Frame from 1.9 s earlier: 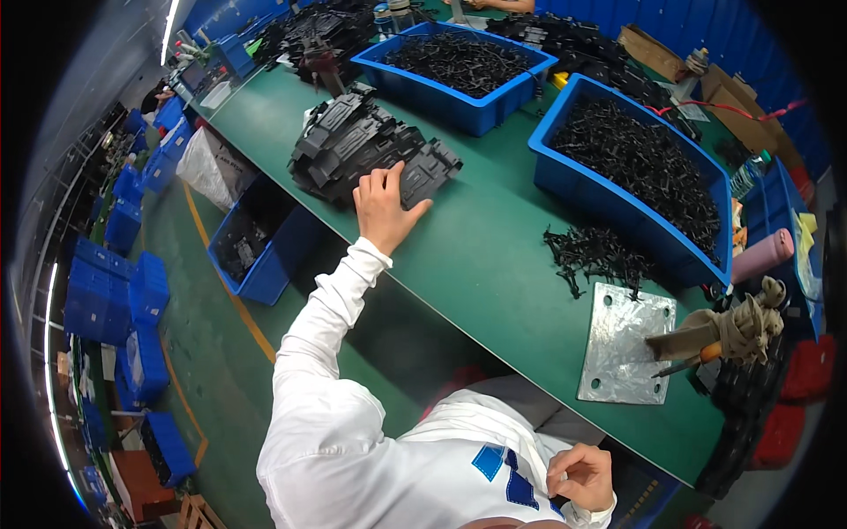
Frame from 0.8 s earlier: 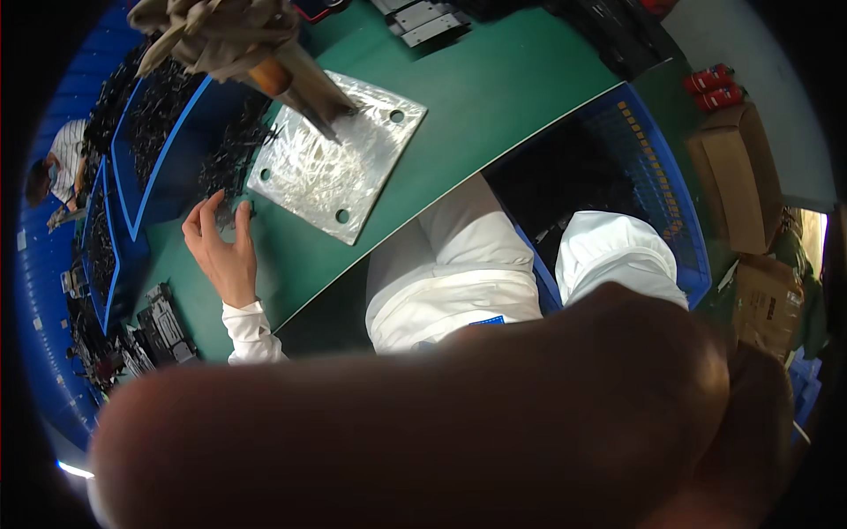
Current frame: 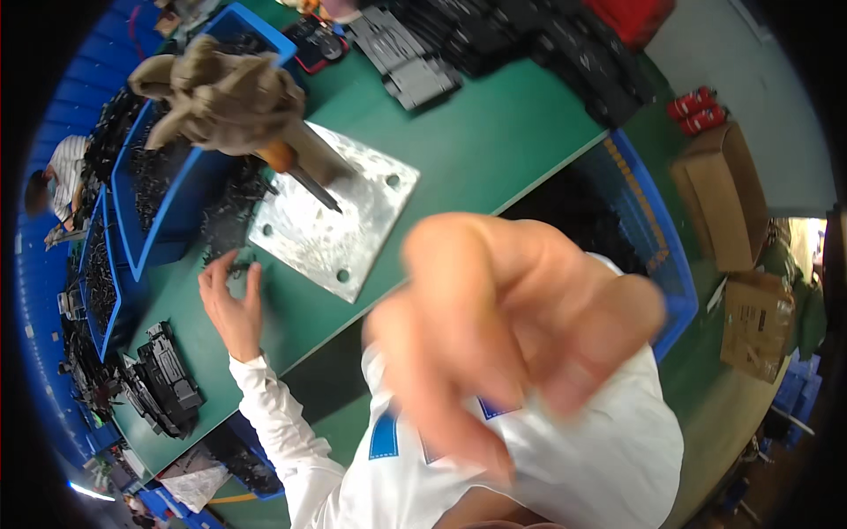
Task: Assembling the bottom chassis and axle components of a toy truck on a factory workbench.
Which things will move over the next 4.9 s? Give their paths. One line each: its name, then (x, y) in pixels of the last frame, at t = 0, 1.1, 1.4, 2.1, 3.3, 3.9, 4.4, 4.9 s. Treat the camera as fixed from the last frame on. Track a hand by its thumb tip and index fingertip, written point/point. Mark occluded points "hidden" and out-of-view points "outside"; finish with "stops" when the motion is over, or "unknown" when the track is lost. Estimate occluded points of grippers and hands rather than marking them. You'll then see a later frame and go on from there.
black toy truck chassis: (401, 57) (529, 148) (475, 290) (398, 354) (399, 341) (405, 340) (386, 341) (382, 345)
small black plastic axle piece: hidden (287, 292) (294, 286) (343, 343) (286, 297) (298, 305) (355, 337) (360, 333)
left hand: (254, 267)/(236, 254) (289, 299)/(280, 297) (294, 298)/(285, 293) (344, 356)/(330, 344) (303, 306)/(277, 291) (289, 312)/(287, 299) (351, 350)/(340, 343) (352, 351)/(343, 338)
right hand: (576, 408)/(504, 387) (518, 118)/(499, 120) (467, 288)/(459, 270) (391, 375)/(378, 309) (381, 338)/(375, 280) (389, 332)/(385, 276) (375, 344)/(364, 288) (374, 356)/(359, 297)

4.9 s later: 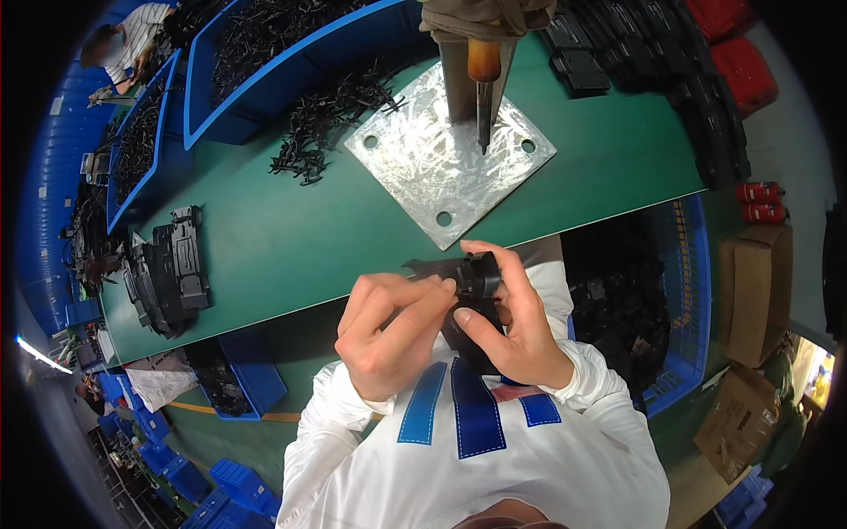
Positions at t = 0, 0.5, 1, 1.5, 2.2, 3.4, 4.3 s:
black toy truck chassis: (470, 304) (473, 310) (480, 316) (479, 319) (487, 322) (475, 312) (466, 320)
left hand: (435, 301)/(444, 283) (436, 308)/(452, 290) (445, 312)/(465, 291) (462, 318)/(436, 291) (458, 320)/(448, 284) (454, 333)/(431, 274) (437, 346)/(416, 292)
right hand: (461, 313)/(468, 244) (465, 319)/(473, 256) (469, 298)/(480, 264) (492, 314)/(503, 274) (486, 299)/(492, 268) (471, 322)/(489, 273) (474, 342)/(474, 275)

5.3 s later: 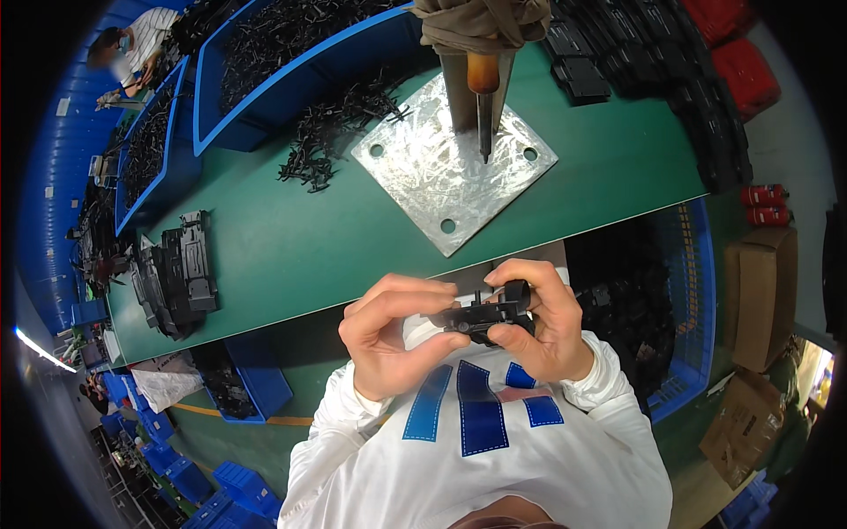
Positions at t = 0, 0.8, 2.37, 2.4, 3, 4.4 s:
black toy truck chassis: (484, 315) (474, 294) (493, 288) (496, 288) (522, 269) (509, 260)
left hand: (467, 338)/(445, 297) (468, 307)/(444, 282) (490, 327)/(481, 262) (493, 323)/(486, 258) (470, 224)/(459, 200) (449, 204)/(441, 182)
right hand: (483, 332)/(496, 270) (483, 308)/(518, 242) (501, 316)/(495, 255) (512, 306)/(499, 244) (534, 202)/(482, 209) (521, 185)/(464, 186)

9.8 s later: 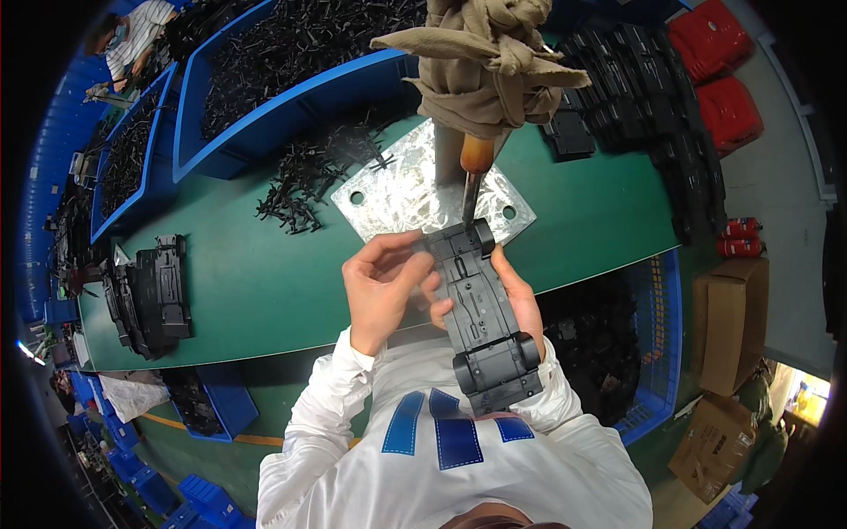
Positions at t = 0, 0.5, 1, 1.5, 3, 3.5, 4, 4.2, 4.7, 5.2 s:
black toy truck chassis: (482, 315) (482, 315) (488, 311) (497, 308) (503, 309) stops
left hand: (424, 259)/(417, 235) (423, 259)/(415, 234) (432, 264)/(427, 235) (448, 259)/(444, 226) (454, 255)/(451, 218) stops
right hand: (497, 243)/(442, 245) (500, 241)/(442, 245) (502, 245)/(456, 247) (522, 242)/(472, 240) (532, 240)/(476, 241) unknown

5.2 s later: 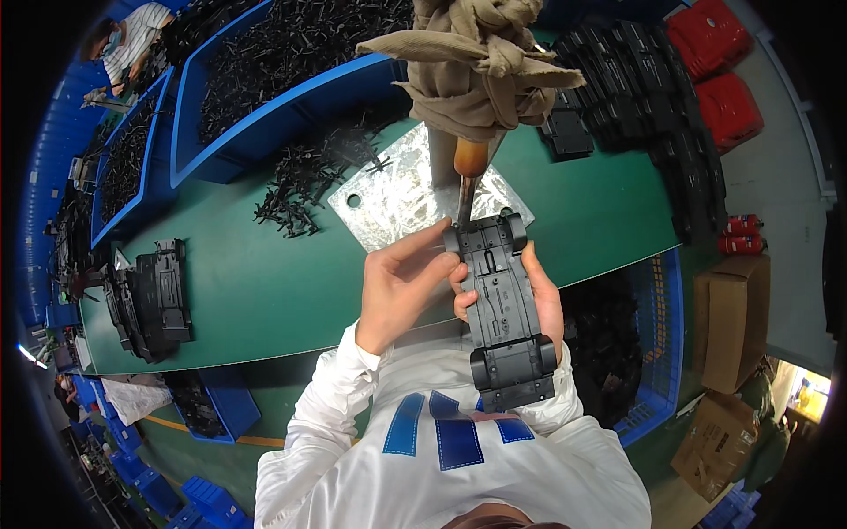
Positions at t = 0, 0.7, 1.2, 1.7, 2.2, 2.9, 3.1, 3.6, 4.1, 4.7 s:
black toy truck chassis: (503, 312) (502, 313) (502, 312) (501, 312) (503, 311) (493, 311) (492, 308) (491, 295) (494, 284) (495, 281)
left hand: (452, 258)/(448, 223) (453, 260)/(448, 224) (451, 259)/(446, 223) (452, 259)/(444, 224) (451, 259)/(445, 224) (445, 260)/(443, 232) (444, 256)/(439, 229) (441, 240)/(438, 216) (440, 227)/(441, 203) (441, 223)/(443, 197)
right hand: (531, 242)/(475, 241) (533, 241)/(477, 236) (534, 239)/(478, 235) (531, 240)/(475, 235) (533, 240)/(477, 237) (517, 244)/(465, 245) (516, 240)/(464, 242) (514, 228)/(464, 227) (516, 217)/(467, 214) (517, 214)/(470, 208)

